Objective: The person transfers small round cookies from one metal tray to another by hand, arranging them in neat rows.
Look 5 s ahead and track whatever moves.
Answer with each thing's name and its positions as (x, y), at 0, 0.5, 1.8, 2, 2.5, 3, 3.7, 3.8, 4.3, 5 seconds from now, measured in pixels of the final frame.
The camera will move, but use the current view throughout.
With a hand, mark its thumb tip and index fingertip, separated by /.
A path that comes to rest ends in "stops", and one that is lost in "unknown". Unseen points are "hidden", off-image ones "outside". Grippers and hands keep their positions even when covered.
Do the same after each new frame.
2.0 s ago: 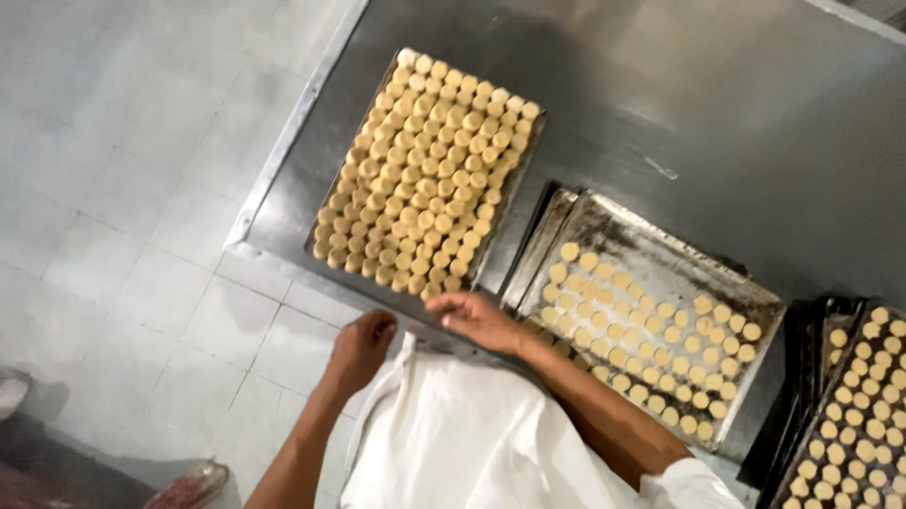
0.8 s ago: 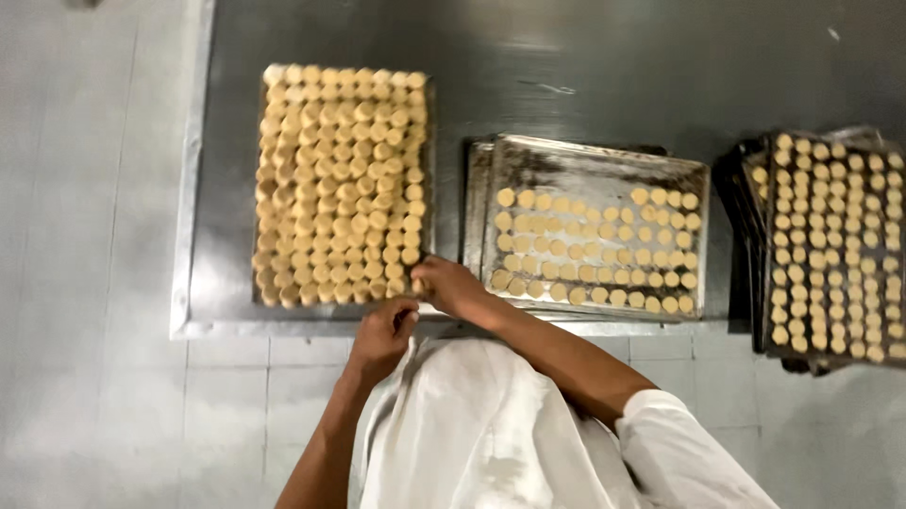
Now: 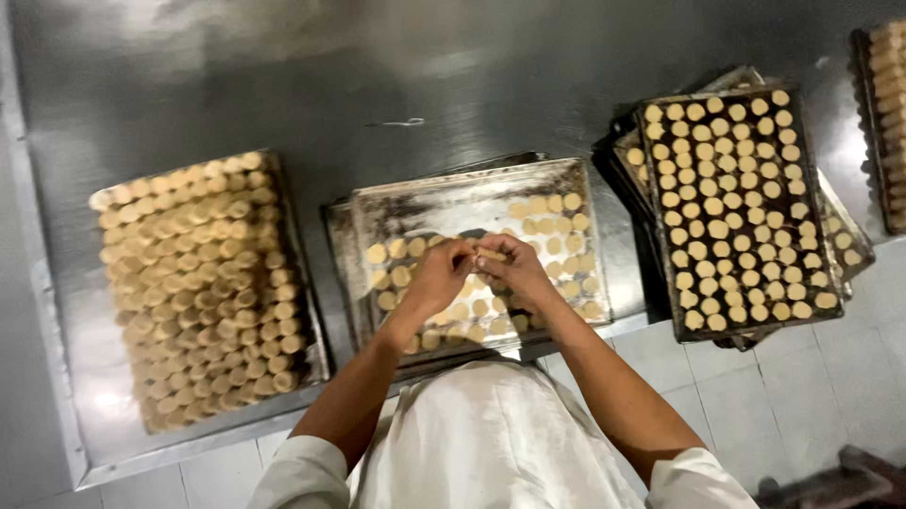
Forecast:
handful of round cookies: (486, 254) (515, 219) (467, 215) (462, 227) (456, 228) (472, 232) (438, 232) (432, 236) (413, 239) (389, 233)
left hand: (472, 261)/(471, 255) (482, 219)/(478, 221) (460, 224)/(455, 220) (451, 226)/(450, 223) (447, 223)/(441, 224) (434, 227)/(429, 226) (426, 238)/(425, 233) (422, 235)/(422, 232) (398, 236)/(396, 235) (377, 237)/(372, 241)
right hand: (482, 262)/(481, 249) (513, 225)/(512, 212) (470, 224)/(467, 212) (463, 213)/(457, 212) (465, 227)/(464, 223) (475, 227)/(475, 235) (437, 238)/(435, 229) (437, 234)/(432, 227) (418, 236)/(424, 239) (389, 237)/(397, 239)

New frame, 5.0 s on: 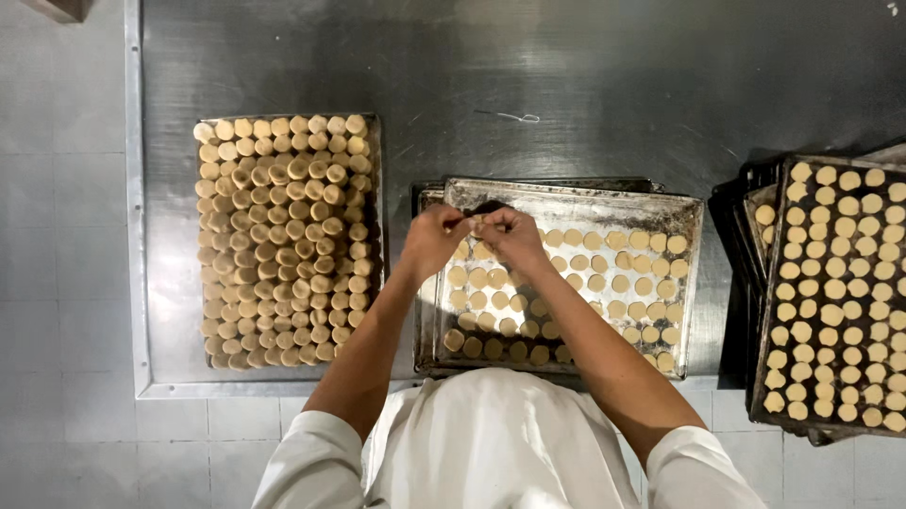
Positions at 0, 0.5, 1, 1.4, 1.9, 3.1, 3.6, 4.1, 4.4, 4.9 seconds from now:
handful of round cookies: (478, 223) (486, 210) (506, 210) (543, 200) (550, 212) (592, 211) (619, 212) (653, 203) (657, 203) (680, 203)
left hand: (466, 225)/(459, 227) (473, 207)/(466, 208) (498, 204)/(495, 202) (522, 202)/(516, 203) (537, 204)/(537, 204) (588, 203)/(578, 204) (604, 203)/(592, 205) (631, 197)/(620, 198) (658, 199)/(646, 199) (666, 192)/(663, 191)
right hand: (477, 227)/(485, 231) (491, 209)/(493, 213) (513, 208)/(513, 210) (536, 209)/(538, 190) (551, 214)/(548, 201) (594, 209)/(598, 213) (621, 212)/(619, 217) (655, 204)/(654, 211) (667, 205)/(663, 209) (685, 203)/(681, 206)

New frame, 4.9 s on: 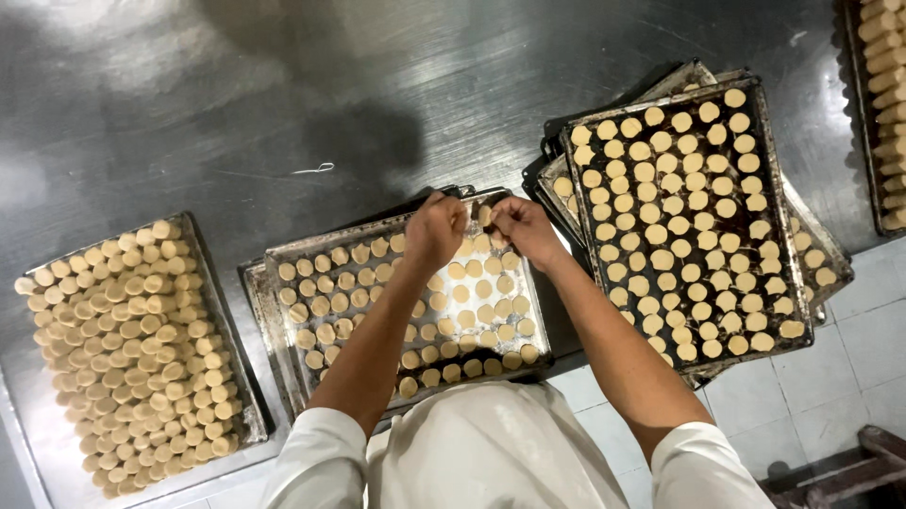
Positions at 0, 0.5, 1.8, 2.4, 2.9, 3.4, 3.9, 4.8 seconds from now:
silver baking tray with rows of cookies: (406, 301) (406, 301) (406, 301) (406, 301) (406, 301) (413, 323) (408, 346) (700, 238)
handful of round cookies: (487, 216) (536, 284) (512, 260) (517, 249) (539, 254) (537, 340) (531, 388) (756, 355)
left hand: (464, 214)/(462, 213) (358, 277)/(359, 274) (503, 268)/(503, 258) (494, 223)/(494, 219) (453, 224)/(451, 225) (284, 384)/(278, 380) (273, 386)/(275, 381) (616, 153)/(583, 163)
right hand: (492, 215)/(489, 218) (526, 274)/(525, 266) (515, 261)/(511, 247) (524, 239)/(518, 234) (539, 259)/(541, 264) (543, 347)/(543, 345) (540, 393)/(538, 392) (763, 362)/(759, 362)

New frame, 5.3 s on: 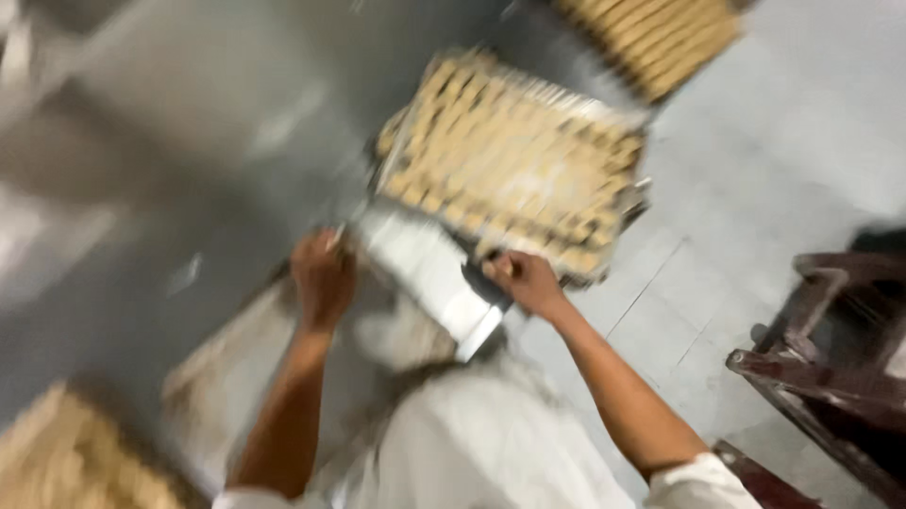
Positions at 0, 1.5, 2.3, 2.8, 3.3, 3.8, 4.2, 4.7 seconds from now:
stained metal baking tray: (304, 389) (304, 389) (290, 383) (281, 374) (301, 364) stops
handful of round cookies: (493, 263) (432, 350) hidden hidden hidden hidden hidden hidden
handful of round cookies: hidden hidden hidden hidden hidden outside outside (254, 506)
left hand: (347, 250)/(338, 237) (409, 377)/(410, 374) (325, 497)/(245, 497) outside/(214, 498) outside outside outside outside
right hand: (495, 271)/(502, 275) (437, 349)/(440, 346) (430, 358)/(415, 313) (411, 360)/(390, 317) outside outside outside outside/(239, 503)

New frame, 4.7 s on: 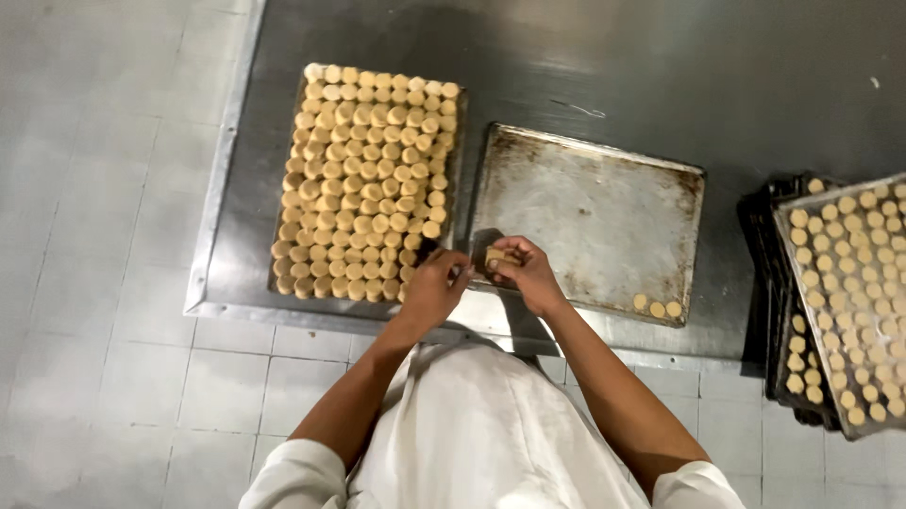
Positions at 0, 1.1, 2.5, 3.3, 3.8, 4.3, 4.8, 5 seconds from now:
handful of round cookies: (498, 257) (504, 273) (553, 277) (588, 284) (616, 300) (635, 303) (637, 311) (643, 309)
left hand: (468, 272)/(465, 262) (481, 264)/(477, 259) (546, 273)/(542, 273) (579, 282)/(575, 278) (593, 289)/(585, 285) (620, 297)/(611, 293) (636, 306)/(630, 302) (624, 291)/(613, 289)
right hand: (492, 263)/(492, 244) (507, 279)/(510, 273) (558, 279)/(558, 282) (584, 289)/(582, 279) (610, 301)/(610, 292) (627, 307)/(628, 296) (638, 315)/(641, 316) (642, 312)/(644, 313)

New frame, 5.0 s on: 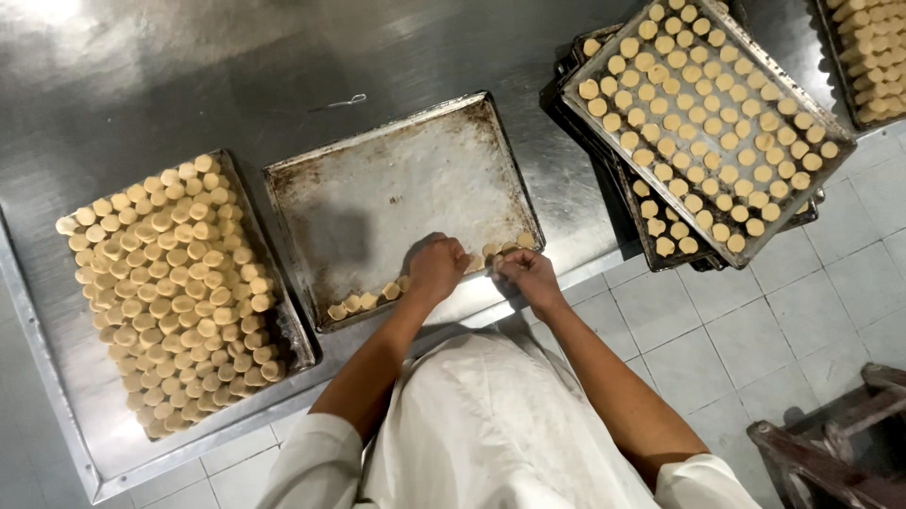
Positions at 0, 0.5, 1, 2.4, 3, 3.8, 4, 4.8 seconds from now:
handful of round cookies: (498, 263) (427, 276) (354, 282) (395, 264) (419, 261) (448, 252) (463, 249) (488, 242)
left hand: (470, 259)/(462, 261) (408, 276)/(408, 275) (306, 290)/(304, 290) (377, 271)/(371, 271) (401, 262)/(401, 259) (434, 250)/(433, 250) (440, 250)/(430, 252) (466, 241)/(458, 240)
right hand: (499, 267)/(501, 266) (432, 268)/(432, 275) (355, 280)/(357, 282) (395, 269)/(394, 256) (420, 262)/(417, 253) (451, 256)/(448, 245) (461, 251)/(458, 240) (490, 241)/(496, 238)

